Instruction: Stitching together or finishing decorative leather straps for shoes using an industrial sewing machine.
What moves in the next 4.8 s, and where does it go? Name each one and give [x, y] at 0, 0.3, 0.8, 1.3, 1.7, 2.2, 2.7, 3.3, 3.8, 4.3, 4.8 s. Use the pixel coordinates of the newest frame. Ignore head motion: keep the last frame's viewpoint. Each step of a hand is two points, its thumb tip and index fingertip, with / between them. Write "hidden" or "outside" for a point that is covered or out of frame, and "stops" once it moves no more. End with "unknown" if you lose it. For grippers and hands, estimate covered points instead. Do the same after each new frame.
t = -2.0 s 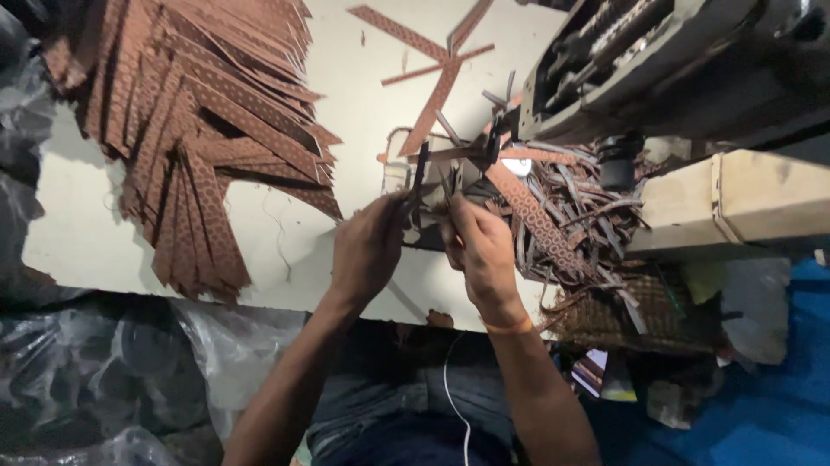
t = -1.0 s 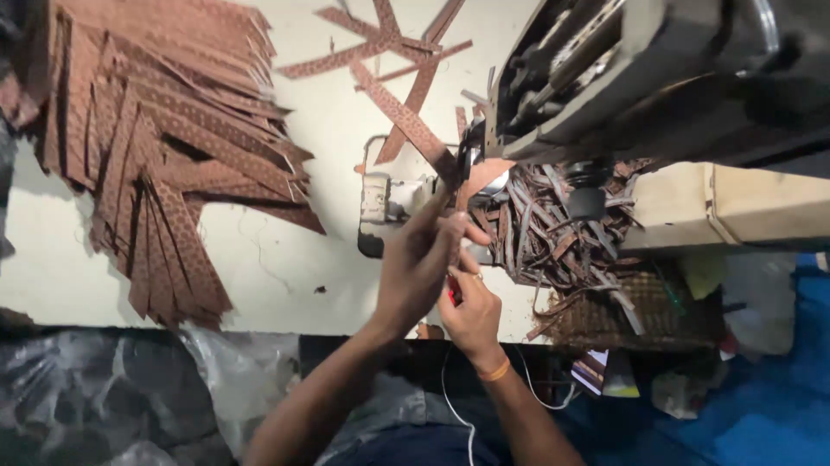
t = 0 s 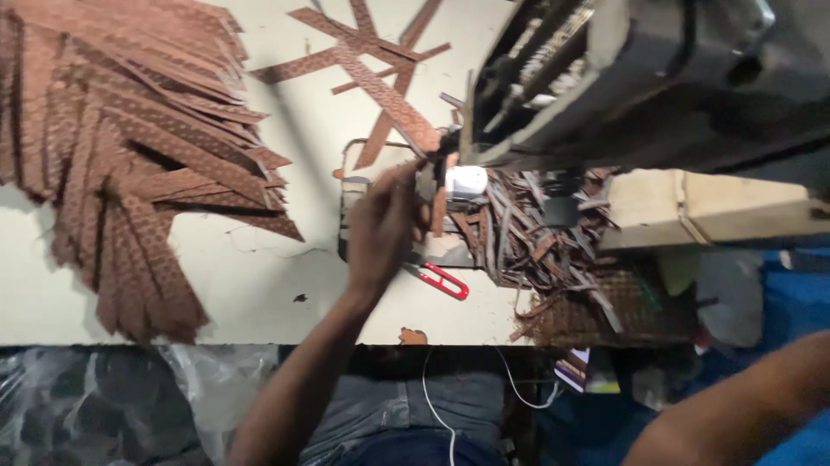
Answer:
red thread snips: [438, 278] [438, 278] [438, 278] [433, 296] [452, 280] [423, 310] [422, 313] [420, 317] [446, 294] stops
brown patterned V-shaped strap: [425, 140] [418, 89] [396, 176] stops
thin brown leather strip: hidden hidden hidden [412, 261] [384, 298] [385, 309] [382, 316] [381, 321] [367, 318] [348, 348] [385, 295]
left hand: [413, 176]/[426, 159] [414, 91]/[425, 110] [382, 238]/[399, 251] [412, 278]/[416, 263] [361, 325]/[374, 296] [358, 355]/[367, 319] [357, 360]/[364, 327] [359, 364]/[367, 330] [341, 359]/[352, 331] [326, 357]/[336, 346] [125, 231]/[92, 240]
right hand: [680, 280]/[683, 268] [644, 267]/[654, 257] [500, 229]/[511, 221] [447, 303]/[445, 293] [445, 282]/[451, 274] [422, 312]/[429, 312] [405, 335]/[412, 333] [414, 328]/[418, 326] [442, 302]/[446, 298] [365, 353]/[367, 341] [401, 330]/[396, 312]

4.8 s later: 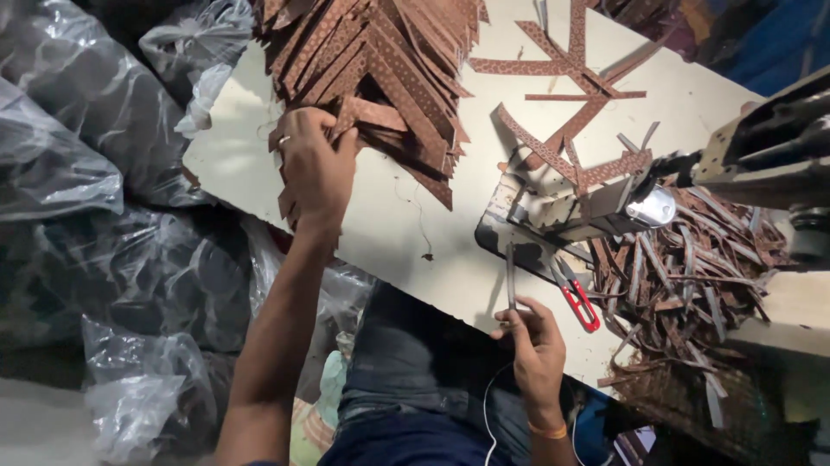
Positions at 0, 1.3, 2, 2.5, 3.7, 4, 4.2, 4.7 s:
brown patterned V-shaped strap: [350, 111] [510, 316] [407, 234] [544, 344] [554, 381] [551, 390] [551, 394] [555, 401]
thin brown leather strip: [511, 282] [539, 297] [560, 327] [532, 309] [547, 361] [542, 366] [545, 368] [551, 368]
left hand: [353, 130]/[332, 125] [488, 313]/[492, 336] [390, 235]/[399, 251] [524, 341]/[533, 334] [522, 386]/[532, 364] [522, 393]/[530, 369] [526, 395]/[528, 374] [532, 401]/[524, 385]
right hand: [513, 319]/[514, 302] [527, 334]/[534, 332] [562, 367]/[586, 334] [531, 367]/[547, 342] [568, 362]/[566, 353] [559, 362]/[559, 354] [561, 357]/[572, 352] [574, 349]/[597, 348]

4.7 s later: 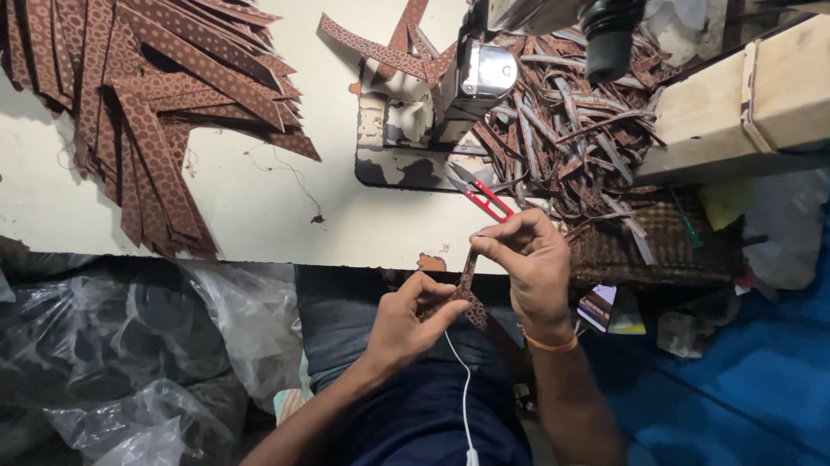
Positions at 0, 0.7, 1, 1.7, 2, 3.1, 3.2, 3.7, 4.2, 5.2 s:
red thread snips: [481, 194] [481, 194] [481, 194] [481, 194] [481, 194] [481, 194] [481, 194] [481, 194] [465, 192] [440, 177]
brown patterned V-shaped strap: [428, 70] [428, 70] [428, 70] [428, 70] [428, 70] [428, 70] [428, 70] [428, 70] [406, 63] [343, 140]
brown patterned V-shaped strap: [467, 304] [452, 222] [471, 120] [457, 75] [451, 30] outside outside [453, 48] [457, 61] [457, 61]
thin brown leather strip: [468, 268] [454, 186] [472, 93] [461, 72] [433, 92] [446, 82] [446, 85] [508, 29] stops
left hand: [461, 307]/[451, 295] [452, 226]/[429, 199] [474, 142]/[449, 99] [461, 89]/[426, 71] [456, 45]/[439, 36] [451, 43]/outside [452, 42]/outside [467, 105]/[433, 39] [412, 81]/[355, 1] [284, 170]/[283, 144]
right hand: [481, 241]/[501, 230] [464, 244]/[468, 215] [471, 177]/[489, 123] [455, 149]/[486, 86] [458, 93]/[474, 33] [465, 54]/[474, 4] [466, 59]/[475, 8] [553, 136]/[556, 128] [470, 191]/[469, 182] [425, 142]/[408, 159]

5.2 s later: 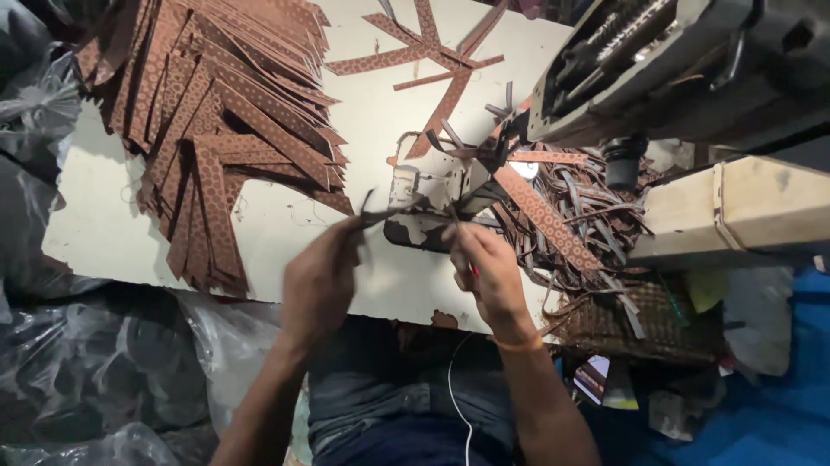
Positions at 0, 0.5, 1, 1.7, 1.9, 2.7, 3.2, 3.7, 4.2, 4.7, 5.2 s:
red thread snips: [467, 256] [462, 259] [462, 278] [459, 257] [459, 257] [459, 257] [459, 257] [459, 257] [497, 261] [447, 295] [452, 287]
brown patterned V-shaped strap: [383, 215] [479, 97] stops
brown patterned V-shaped strap: [508, 179] [516, 171] [492, 137] [496, 121] [493, 119] [456, 163] stops
thin brown leather strip: [545, 157] [551, 154] [508, 106] [511, 111] [512, 100] hidden hidden hidden hidden hidden hidden
thin brown leather strip: hidden hidden hidden hidden hidden hidden [471, 268] [456, 316] [429, 279] [428, 273] [430, 271]
left hand: [353, 242]/[356, 222] [486, 152]/[489, 155] [497, 191]/[491, 155] [475, 147]/[486, 140] [491, 128]/[488, 159] [436, 243]/[445, 252] [473, 277]/[479, 280] [445, 315]/[448, 299] [413, 285]/[408, 281] [408, 285]/[398, 286] [409, 287]/[398, 284]
right hand: [464, 230]/[446, 241] [451, 266]/[453, 262] [447, 271]/[447, 264] [790, 307]/[787, 291] unknown

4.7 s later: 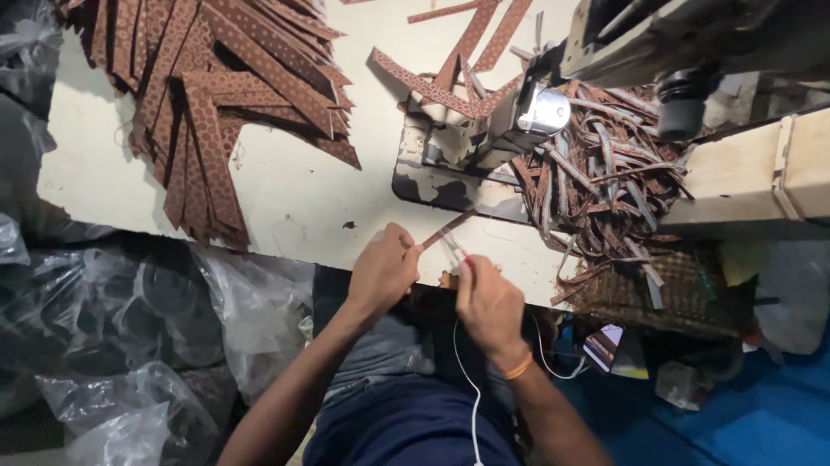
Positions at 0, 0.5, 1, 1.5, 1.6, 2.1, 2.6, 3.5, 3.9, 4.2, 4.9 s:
red thread snips: [460, 258] [467, 249] [466, 256] [447, 257] [470, 249] [505, 217] stops
brown patterned V-shaped strap: [195, 84] [195, 84] [195, 84] [195, 84] [195, 84] [195, 84] [195, 84] [158, 71] [206, 136] [450, 268] [468, 258]
thin brown leather strip: [441, 233] [443, 231] [442, 232] [437, 235] [443, 233] [428, 235] [439, 264] [470, 234] [468, 234] [449, 232] [460, 222]
left hand: [418, 245]/[408, 246] [419, 247]/[408, 244] [421, 246]/[410, 243] [419, 246]/[410, 243] [419, 247]/[411, 245] [413, 254]/[405, 251] [219, 110]/[199, 104] [166, 82]/[145, 77] [210, 150]/[212, 132] [439, 264]/[446, 243] [462, 257]/[461, 249]
right hand: [464, 265]/[467, 265] [471, 260]/[476, 261] [471, 263]/[474, 260] [456, 269]/[458, 263] [470, 255]/[474, 252] [492, 231]/[511, 205] [444, 268]/[438, 255] [474, 266]/[466, 258] [473, 271]/[464, 262] [467, 281]/[450, 266] [468, 298]/[455, 291]

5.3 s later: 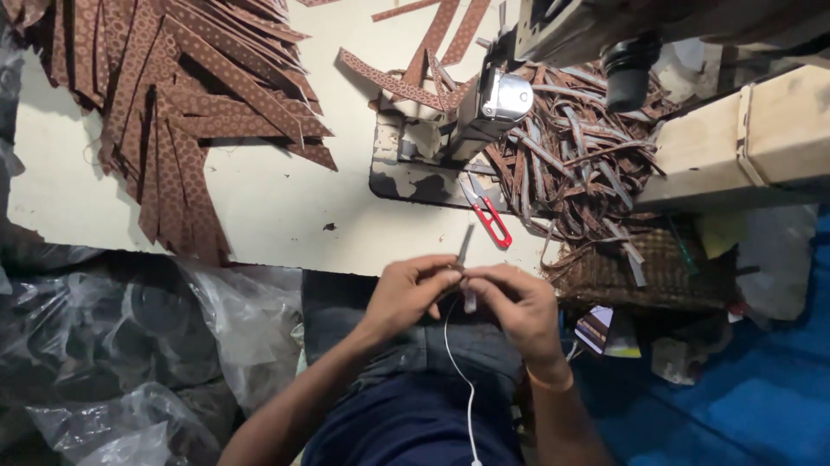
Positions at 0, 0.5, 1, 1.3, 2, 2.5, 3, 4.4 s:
brown patterned V-shaped strap: [464, 278] [475, 301] [473, 307] [469, 311] [475, 307] [458, 248] [503, 171] [504, 81]
thin brown leather strip: [466, 252] [477, 265] [477, 269] [479, 268] [481, 265] [465, 213] [519, 164] [486, 107]
left hand: [451, 274]/[459, 263] [465, 303]/[469, 287] [462, 308]/[467, 295] [461, 306]/[466, 292] [471, 310]/[460, 295] [463, 251]/[446, 226] [494, 159]/[467, 136] [491, 79]/[479, 44]
right hand: [478, 286]/[468, 272] [482, 274]/[475, 274] [480, 275]/[486, 260] [481, 271]/[488, 257] [488, 255]/[505, 236] [478, 264]/[473, 255] [494, 197]/[519, 147] [505, 95]/[520, 54]

